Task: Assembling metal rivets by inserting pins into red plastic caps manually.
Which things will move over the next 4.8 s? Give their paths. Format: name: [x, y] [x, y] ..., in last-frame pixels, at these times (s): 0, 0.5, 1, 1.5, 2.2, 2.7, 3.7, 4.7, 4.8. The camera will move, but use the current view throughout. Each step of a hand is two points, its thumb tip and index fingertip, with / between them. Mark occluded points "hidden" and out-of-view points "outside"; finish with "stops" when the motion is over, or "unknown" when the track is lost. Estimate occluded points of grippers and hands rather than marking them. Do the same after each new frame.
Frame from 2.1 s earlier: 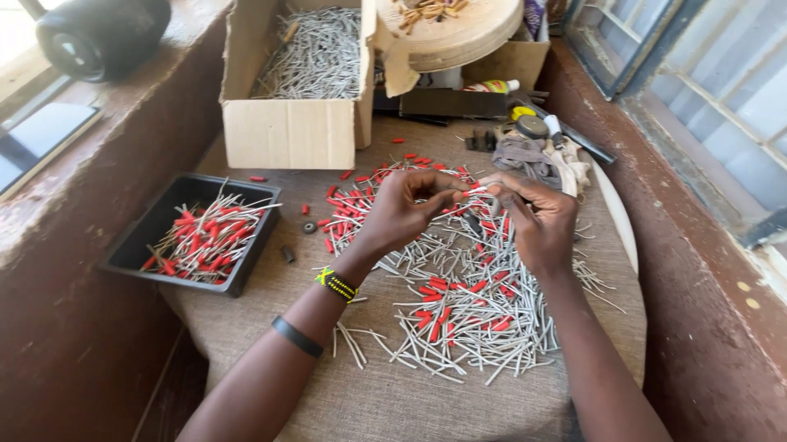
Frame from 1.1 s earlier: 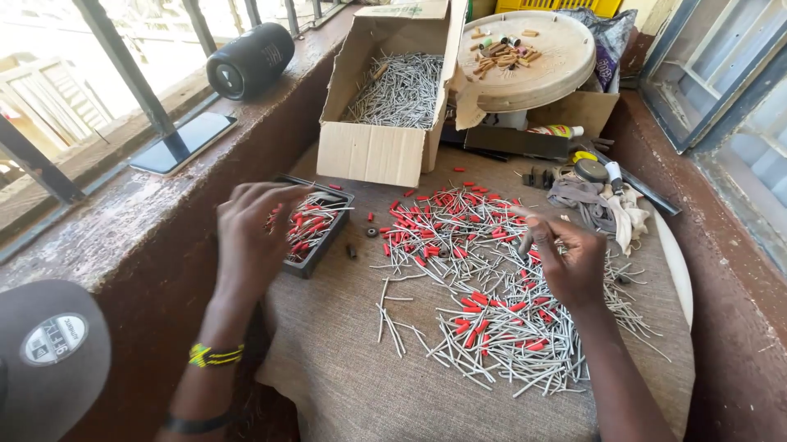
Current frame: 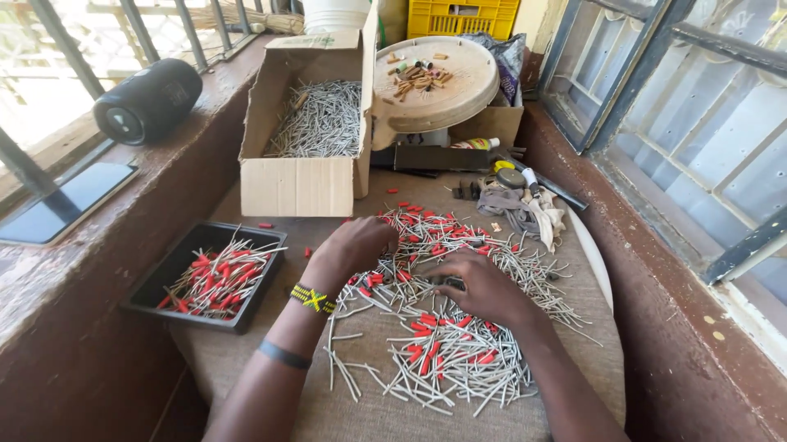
left hand: [371, 258]/[387, 250] [404, 238]/[409, 240] [437, 240]/[437, 211] [377, 256]/[374, 252] [402, 231]/[396, 228] [414, 223]/[415, 215] [427, 220]/[428, 211] [427, 222]/[425, 219] [425, 220]/[426, 219]
right hand: [436, 292]/[428, 280] [441, 263]/[436, 241] [439, 250]/[427, 253] [464, 236]/[450, 235] [441, 281]/[436, 279] [439, 282]/[443, 293] [469, 234]/[463, 226] [462, 235]/[452, 226] [464, 236]/[454, 228]

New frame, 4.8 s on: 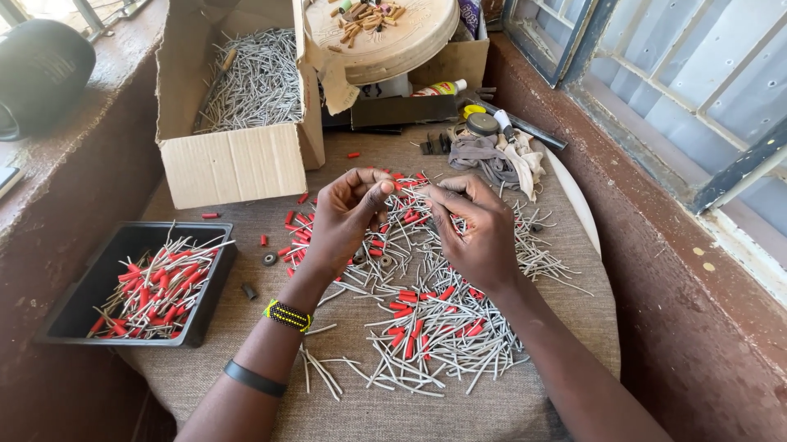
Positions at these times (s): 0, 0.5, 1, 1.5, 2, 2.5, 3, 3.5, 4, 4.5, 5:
red plastic cap: [397, 185] [393, 187] [400, 193] [401, 197] [400, 195] [389, 189] [401, 198] [345, 183] hidden hidden hidden
grey metal pin: [416, 187] [412, 191] [414, 204] [409, 202] [391, 189] [382, 183] [383, 190] [325, 176] hidden hidden hidden
left hand: [388, 186]/[390, 184] [385, 188]/[388, 183] [401, 196]/[402, 186] [400, 194]/[401, 182] [399, 192]/[398, 189] [387, 188]/[385, 186] [396, 199]/[395, 191] [343, 187]/[341, 189] [84, 314]/[113, 302] [305, 263]/[345, 256] [344, 213]/[366, 209]
right hand: [434, 199]/[421, 191] [437, 194]/[422, 187] [425, 212]/[410, 208] [420, 213]/[405, 206] [412, 212]/[398, 223] [420, 208]/[404, 218] [417, 209]/[404, 228] [420, 203]/[400, 211] [410, 216]/[401, 232] [416, 224]/[403, 212] [405, 242]/[401, 237]

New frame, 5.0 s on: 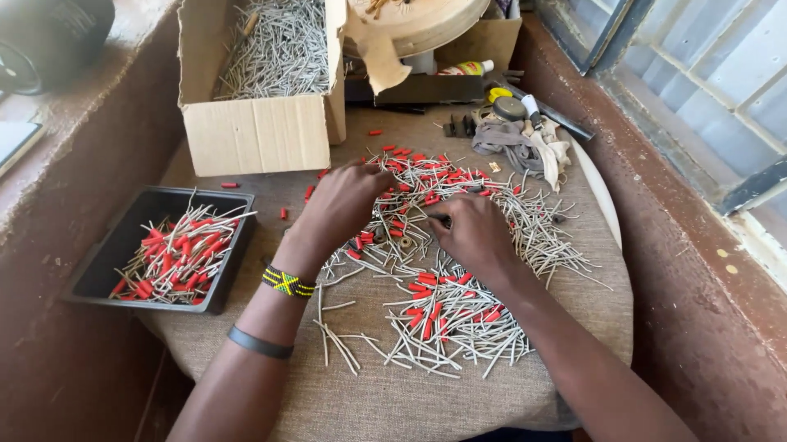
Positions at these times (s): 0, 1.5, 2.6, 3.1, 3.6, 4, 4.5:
red plastic cap: hidden [427, 206] [414, 189] [435, 202] [434, 198] [434, 196] [428, 197]
left hand: [369, 192]/[391, 189] [425, 210]/[422, 207] [418, 191]/[424, 184] [427, 198]/[435, 190] [428, 198]/[436, 192] [429, 198]/[434, 190] [424, 197]/[427, 191]
right hand: [428, 225]/[424, 219] [442, 203]/[441, 195] [454, 195]/[447, 184] [446, 199]/[439, 192] [456, 193]/[446, 183] [450, 196]/[441, 190] [450, 197]/[439, 210]

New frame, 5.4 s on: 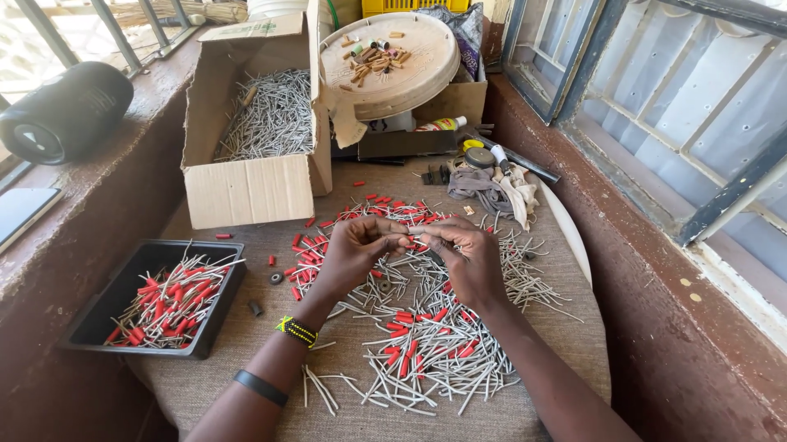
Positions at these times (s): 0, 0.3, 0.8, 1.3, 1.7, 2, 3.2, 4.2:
red plastic cap: [411, 237] [400, 225] [401, 240] [409, 240] [402, 232] [408, 233] hidden hidden
left hand: [409, 241]/[409, 230] [398, 229]/[397, 217] [400, 239]/[403, 235] [409, 241]/[408, 232] [405, 240]/[402, 221] [408, 240]/[411, 228] [178, 314]/[176, 312] [321, 245]/[340, 232]
right hand: [427, 236]/[416, 228] [432, 237]/[423, 217] [426, 243]/[408, 237] [424, 238]/[411, 233] [425, 232]/[417, 230] [428, 231]/[419, 231] [416, 239]/[420, 271] [423, 254]/[412, 249]

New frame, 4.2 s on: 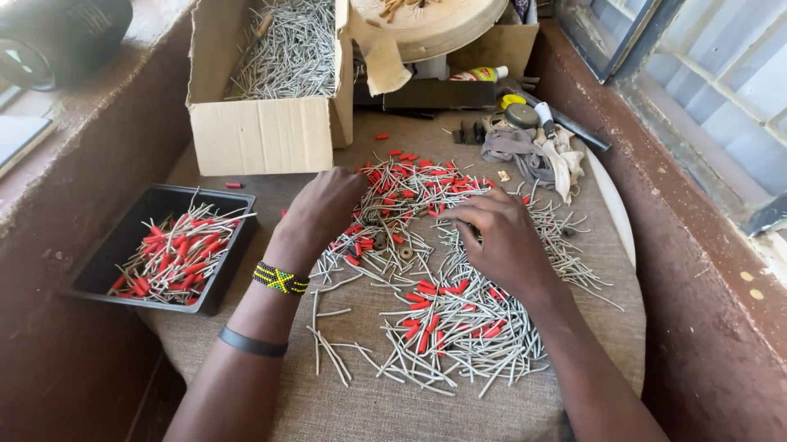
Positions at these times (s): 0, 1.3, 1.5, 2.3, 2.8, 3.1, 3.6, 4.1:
bunch of grey metal pins: [561, 248] [542, 261] [528, 258] [520, 251] [505, 224] [512, 224] [497, 240] [482, 241]
left hand: [337, 205]/[359, 192] [399, 197]/[408, 204] [406, 204]/[413, 210] [411, 211]/[411, 213] [419, 220]/[423, 218] [411, 209]/[416, 211] [413, 214]/[419, 214] [394, 171]/[396, 167]
right hand: [451, 225]/[439, 218] [557, 286]/[519, 243] [537, 294]/[510, 250] [541, 294]/[522, 253] [519, 239]/[517, 220] [538, 215]/[529, 203] [497, 272]/[497, 232] [496, 252]/[484, 238]

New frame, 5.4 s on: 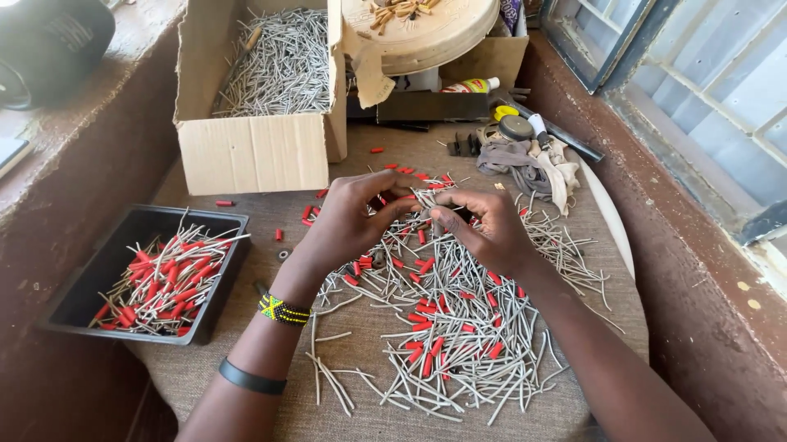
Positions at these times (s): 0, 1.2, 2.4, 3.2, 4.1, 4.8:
red plastic cap: [409, 199] [416, 198] [416, 205] [417, 195] [425, 200] [431, 200]
grey metal pin: [423, 201] [427, 204] [431, 205] [435, 191] [454, 187] [455, 195]
left hand: [416, 204]/[419, 188] [410, 198]/[411, 192] [419, 211]/[419, 187] [411, 201]/[421, 187] [419, 206]/[427, 182] [426, 205]/[433, 196]
right hand: [434, 205]/[422, 214] [436, 205]/[427, 199] [441, 210]/[435, 200] [450, 185]/[445, 189] [460, 176]/[457, 177] [444, 186]/[447, 185]

